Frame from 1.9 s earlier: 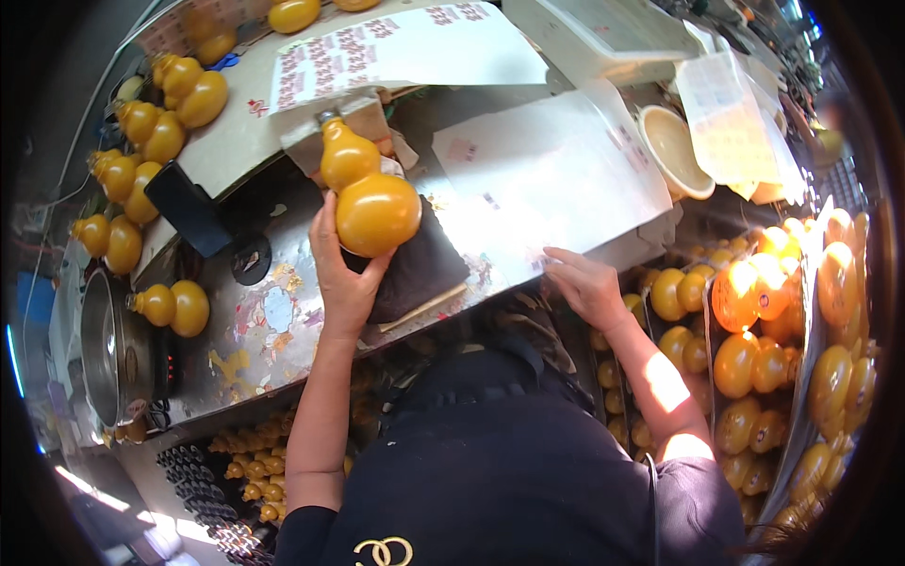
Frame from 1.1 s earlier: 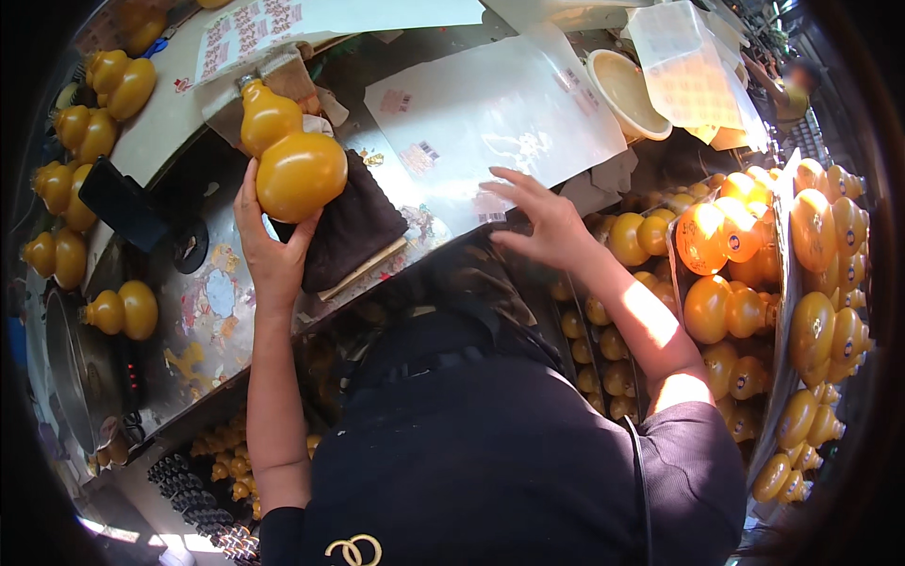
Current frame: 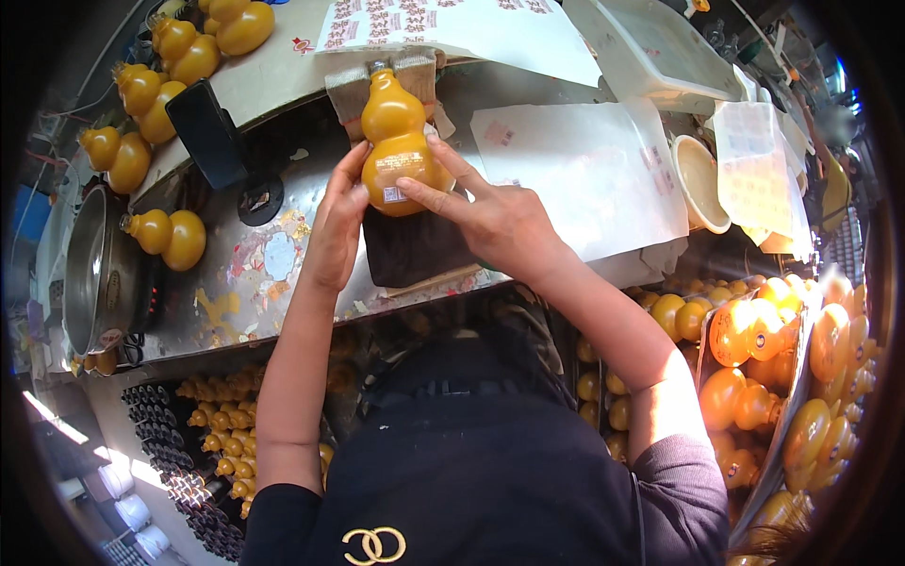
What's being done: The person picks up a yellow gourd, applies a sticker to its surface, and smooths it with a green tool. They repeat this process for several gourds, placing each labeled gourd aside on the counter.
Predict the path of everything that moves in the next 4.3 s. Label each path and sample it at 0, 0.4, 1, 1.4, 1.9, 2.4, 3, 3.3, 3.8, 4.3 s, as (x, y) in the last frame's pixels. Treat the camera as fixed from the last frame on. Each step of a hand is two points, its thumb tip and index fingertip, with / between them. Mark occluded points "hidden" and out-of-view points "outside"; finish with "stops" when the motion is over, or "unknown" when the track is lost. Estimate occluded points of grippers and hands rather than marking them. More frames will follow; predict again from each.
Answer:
green plastic scraper: (542, 270) (500, 246) (500, 242) (490, 239) (496, 246) (497, 248) (487, 254) (489, 256) (442, 195) (463, 208)
left hand: (379, 192)/(365, 145) (392, 168)/(373, 145) (398, 189)/(374, 151) (391, 166)/(374, 145) (397, 190)/(375, 151) (396, 189)/(374, 150) (393, 185)/(374, 151) (393, 188)/(376, 151) stops
right hand: (471, 206)/(410, 184) (431, 176)/(453, 146) (427, 183)/(437, 154) (422, 165)/(435, 145) (426, 185)/(442, 150) (426, 186)/(442, 152) (419, 188)/(443, 158) (422, 188)/(445, 158) (446, 200)/(456, 184) (464, 200)/(473, 201)

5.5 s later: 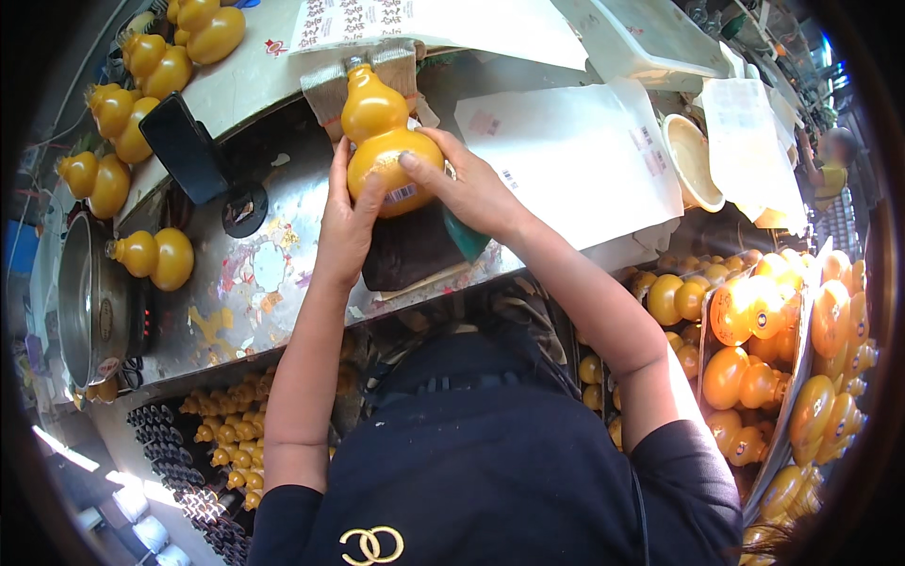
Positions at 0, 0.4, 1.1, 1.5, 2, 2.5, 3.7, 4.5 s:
green plastic scraper: (465, 235) (477, 213) (463, 217) (459, 234) (465, 219) (472, 174) (421, 182) (467, 153)
left hand: (373, 171)/(353, 140) (362, 156)/(356, 136) (356, 150)/(354, 134) (366, 165)/(354, 139) (379, 144)/(358, 125) (361, 167)/(352, 140) (349, 155)/(353, 128) (364, 158)/(353, 125)
right hand: (406, 161)/(424, 133) (413, 132)/(414, 133) (413, 129)/(408, 125) (424, 145)/(421, 123) (405, 138)/(414, 129) (487, 125)/(459, 141) (425, 200)/(436, 152) (460, 156)/(476, 117)

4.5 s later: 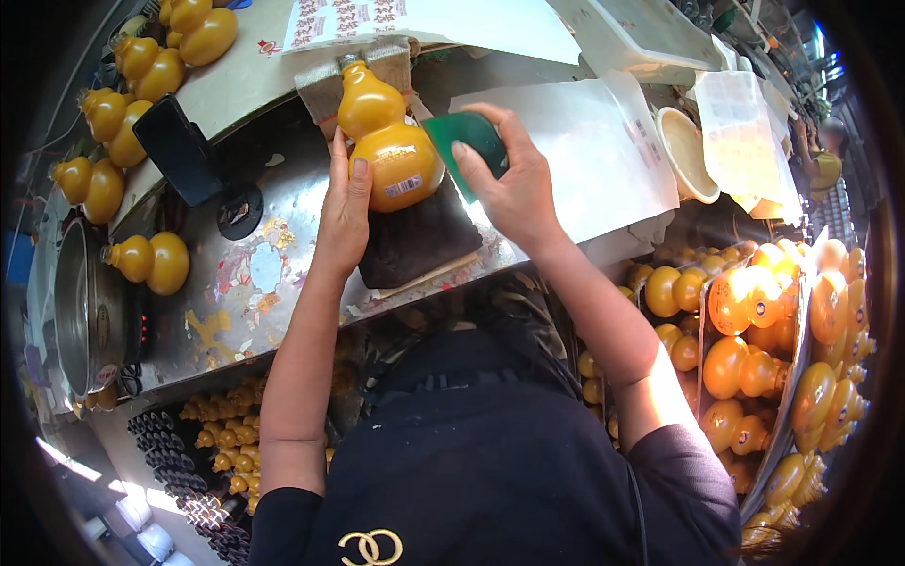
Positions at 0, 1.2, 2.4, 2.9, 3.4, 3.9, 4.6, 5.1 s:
yellow gourd-shaped bottle: (386, 141) (389, 141) (390, 141) (393, 151) (387, 154) (417, 210) outside outside
green plastic scraper: (464, 149) (418, 195) (397, 212) (398, 120) (401, 107) (483, 236) (543, 279) (544, 251)
left hand: (361, 155)/(348, 124) (361, 128)/(362, 108) (358, 129)/(362, 111) (356, 132)/(362, 112) (327, 99)/(362, 97) (429, 191)/(418, 150) outside outside
right hand: (457, 151)/(471, 113) (436, 229)/(412, 223) (431, 243)/(392, 234) (393, 115)/(399, 90) (400, 108)/(408, 92) (409, 163)/(406, 125) (523, 217)/(514, 206) (524, 199)/(515, 188)

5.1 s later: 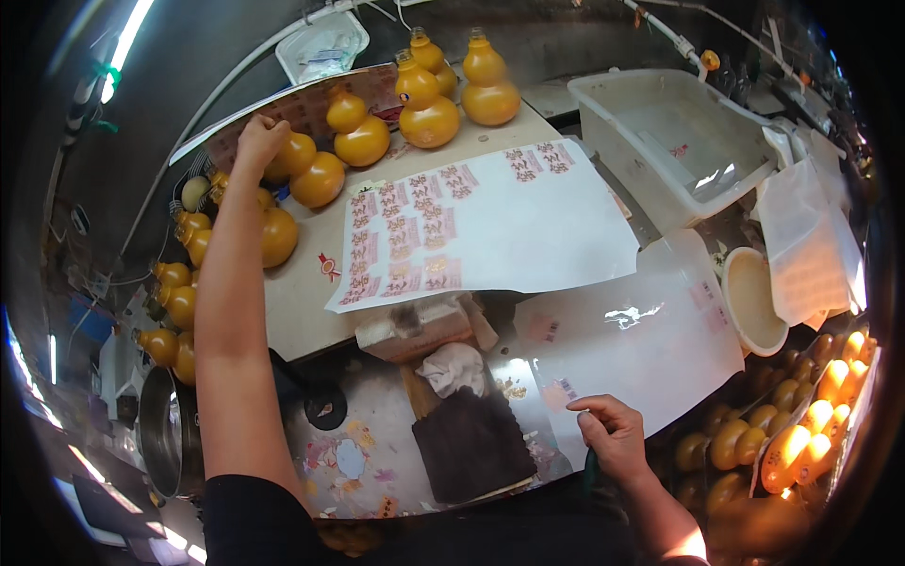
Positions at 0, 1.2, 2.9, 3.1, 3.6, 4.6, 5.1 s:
yellow gourd-shaped bottle: (358, 130) (358, 130) (204, 196) (112, 342) (143, 420) (172, 415) (152, 414)
green plastic scraper: (591, 470) (598, 448) (599, 493) (575, 503) (559, 513) (558, 514) hidden
left hand: (285, 122)/(273, 131) (254, 94)/(254, 81) (118, 157)/(123, 155) (39, 297)/(42, 295) (109, 407)/(102, 406) (166, 420)/(164, 414) unknown
right hand: (579, 421)/(571, 411) (593, 399)/(585, 393) (599, 436)/(589, 434) (566, 448)/(557, 446) (547, 469)/(537, 466) (548, 472)/(539, 469) (513, 492)/(509, 483)

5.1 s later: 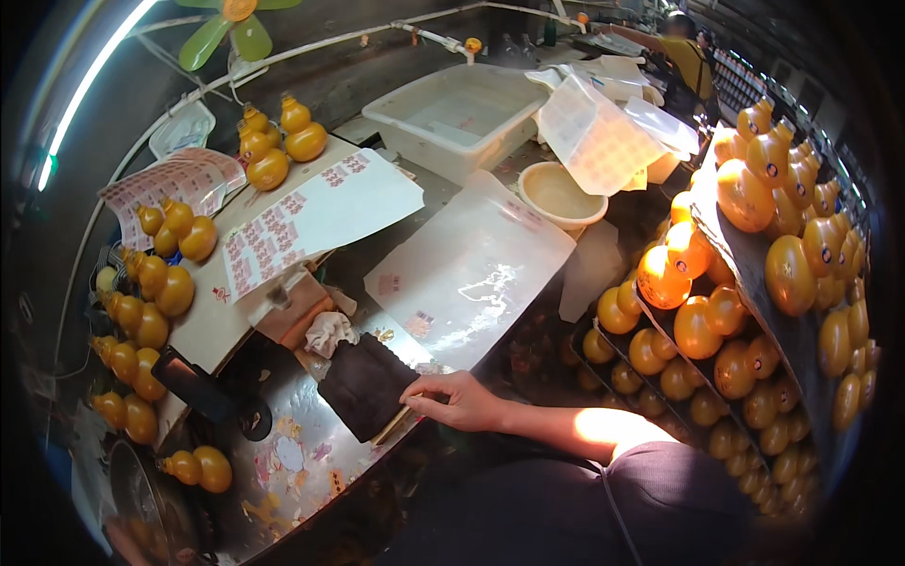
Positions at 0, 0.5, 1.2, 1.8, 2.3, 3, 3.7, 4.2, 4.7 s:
yellow gourd-shaped bottle: (126, 493) (98, 475) (321, 366) (333, 357) stops
green plastic scraper: hidden hidden (429, 425) (475, 366) (553, 269) (613, 181) (520, 338) (504, 217) (586, 187)
right hand: (410, 403)/(406, 400) (428, 397)/(420, 396) (374, 402)/(363, 349) (434, 340)/(429, 326) (471, 330)/(465, 310) (604, 154)/(624, 165) (485, 305)/(482, 278) (492, 190)/(495, 181) (606, 174)/(621, 181)

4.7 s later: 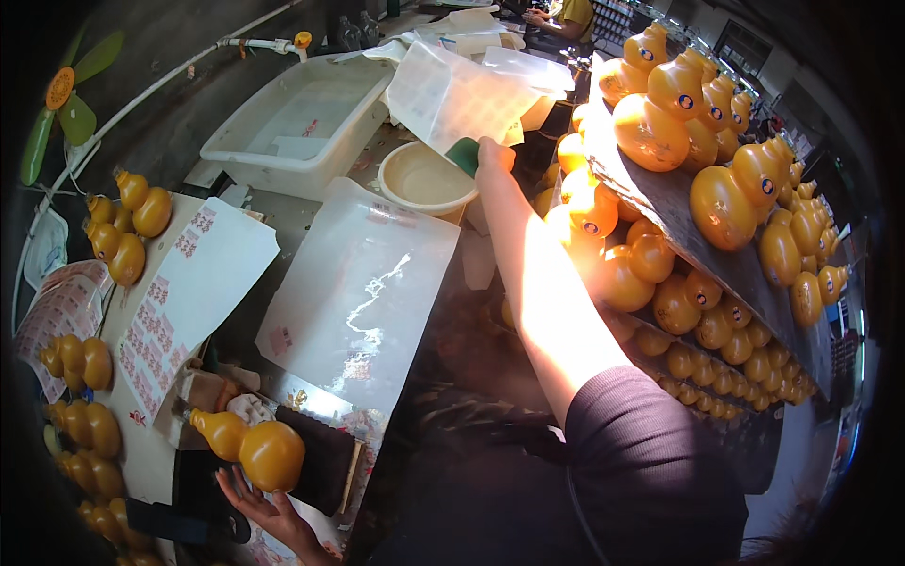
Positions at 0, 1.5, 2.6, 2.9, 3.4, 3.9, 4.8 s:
green plastic scraper: (464, 156) (464, 318) (452, 390) (448, 413) (450, 404) (440, 408) (431, 339)
sheet of round and barcode stickers: (460, 102) (376, 301) (344, 346) (332, 341) (345, 345) (345, 342) (338, 370)
translucent cover paper: (454, 96) (380, 294) (339, 342) (329, 336) (341, 338) (339, 334) (321, 318)
left hand: (270, 489)/(219, 473) (330, 376)/(295, 347) (322, 412)/(306, 379) (360, 412)/(305, 380) (367, 413)/(306, 380) (365, 409)/(305, 382) (359, 410)/(293, 387)
right hand: (482, 136)/(500, 139) (453, 274)/(446, 254) (387, 420)/(385, 404) (380, 402)/(383, 400) (381, 392)/(381, 392) (375, 377)/(374, 375) (382, 288)/(379, 270)

